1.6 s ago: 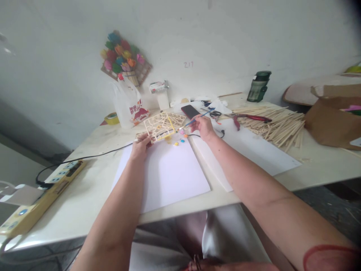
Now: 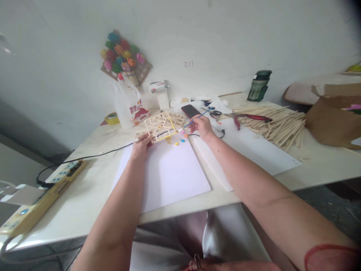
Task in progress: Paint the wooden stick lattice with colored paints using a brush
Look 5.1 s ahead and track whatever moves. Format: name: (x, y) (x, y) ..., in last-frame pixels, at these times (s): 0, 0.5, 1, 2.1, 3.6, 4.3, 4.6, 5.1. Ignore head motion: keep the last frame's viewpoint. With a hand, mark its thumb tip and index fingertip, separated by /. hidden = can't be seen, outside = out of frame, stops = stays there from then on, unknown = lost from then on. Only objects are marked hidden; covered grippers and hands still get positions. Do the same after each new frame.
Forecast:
wooden stick lattice: (160, 127) (160, 127) (161, 127) (159, 127) (159, 127) (155, 127) (152, 126) (149, 127)
right hand: (192, 119)/(192, 121) (192, 119)/(192, 120) (193, 119)/(192, 120) (193, 119)/(192, 119) (190, 118)/(192, 120) (188, 121)/(190, 123) (189, 122)/(189, 123) (185, 123)/(183, 123)

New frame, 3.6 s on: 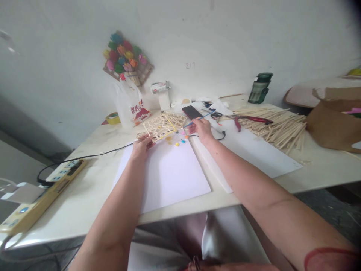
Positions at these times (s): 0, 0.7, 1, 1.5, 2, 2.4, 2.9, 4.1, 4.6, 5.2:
wooden stick lattice: (160, 128) (156, 127) (153, 126) (150, 127) (152, 125) (154, 122) (155, 122) (155, 119) (157, 121) (159, 126)
blue paintbrush: (193, 123) (192, 125) (191, 125) (189, 126) (185, 132) (182, 135) (182, 136) (182, 133) (187, 129) (192, 128)
left hand: (155, 136)/(152, 135) (157, 135)/(151, 137) (158, 136)/(152, 138) (159, 136)/(155, 137) (159, 134)/(153, 134) (163, 134)/(157, 134) (164, 133)/(158, 133) (166, 132)/(160, 132) (151, 130)/(152, 131) (155, 136)/(156, 139)
right hand: (190, 119)/(192, 122) (189, 122)/(190, 124) (189, 123)/(190, 124) (186, 124)/(184, 124) (175, 132)/(175, 135) (171, 133)/(169, 136) (171, 132)/(169, 137) (169, 131)/(170, 135) (174, 130)/(176, 134) (176, 128)/(179, 131)

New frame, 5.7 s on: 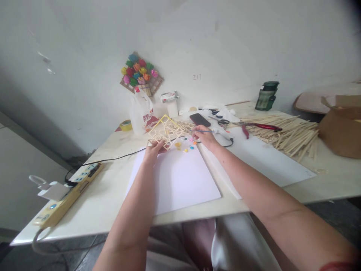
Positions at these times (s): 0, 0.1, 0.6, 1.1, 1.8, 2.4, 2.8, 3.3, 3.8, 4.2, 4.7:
wooden stick lattice: (166, 132) (166, 132) (165, 132) (166, 134) (166, 135) (168, 136) stops
blue paintbrush: (204, 132) (202, 128) (201, 128) (198, 132) (197, 134) (198, 132) (201, 131) (202, 130) (198, 133) stops
right hand: (193, 132)/(193, 131) (193, 129)/(194, 129) (195, 124)/(196, 131) (194, 127)/(195, 134) (192, 130)/(195, 135) (194, 129)/(196, 135) (198, 125)/(199, 132) (200, 122)/(200, 129) (194, 129)/(196, 135) stops

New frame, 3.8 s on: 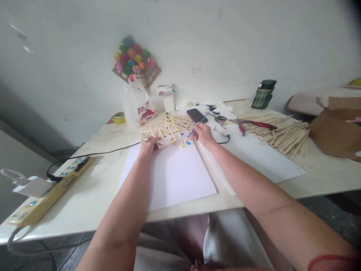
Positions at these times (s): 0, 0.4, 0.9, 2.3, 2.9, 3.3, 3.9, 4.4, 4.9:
right hand: (191, 124)/(193, 130) (191, 122)/(193, 130) (192, 124)/(194, 130) (196, 121)/(197, 127) (195, 118)/(195, 124) (192, 121)/(192, 126) (188, 124)/(188, 128) stops

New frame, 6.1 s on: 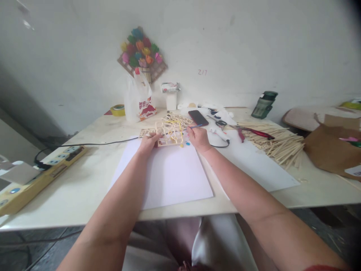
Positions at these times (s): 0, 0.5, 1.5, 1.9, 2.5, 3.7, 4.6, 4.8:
blue paintbrush: (195, 129) (198, 126) stops
right hand: (187, 128)/(185, 132) (193, 124)/(191, 128) (195, 121)/(194, 128) (194, 121)/(194, 128) (193, 123)/(193, 129) (192, 124)/(191, 129) (193, 124)/(192, 130) (195, 123)/(194, 129)

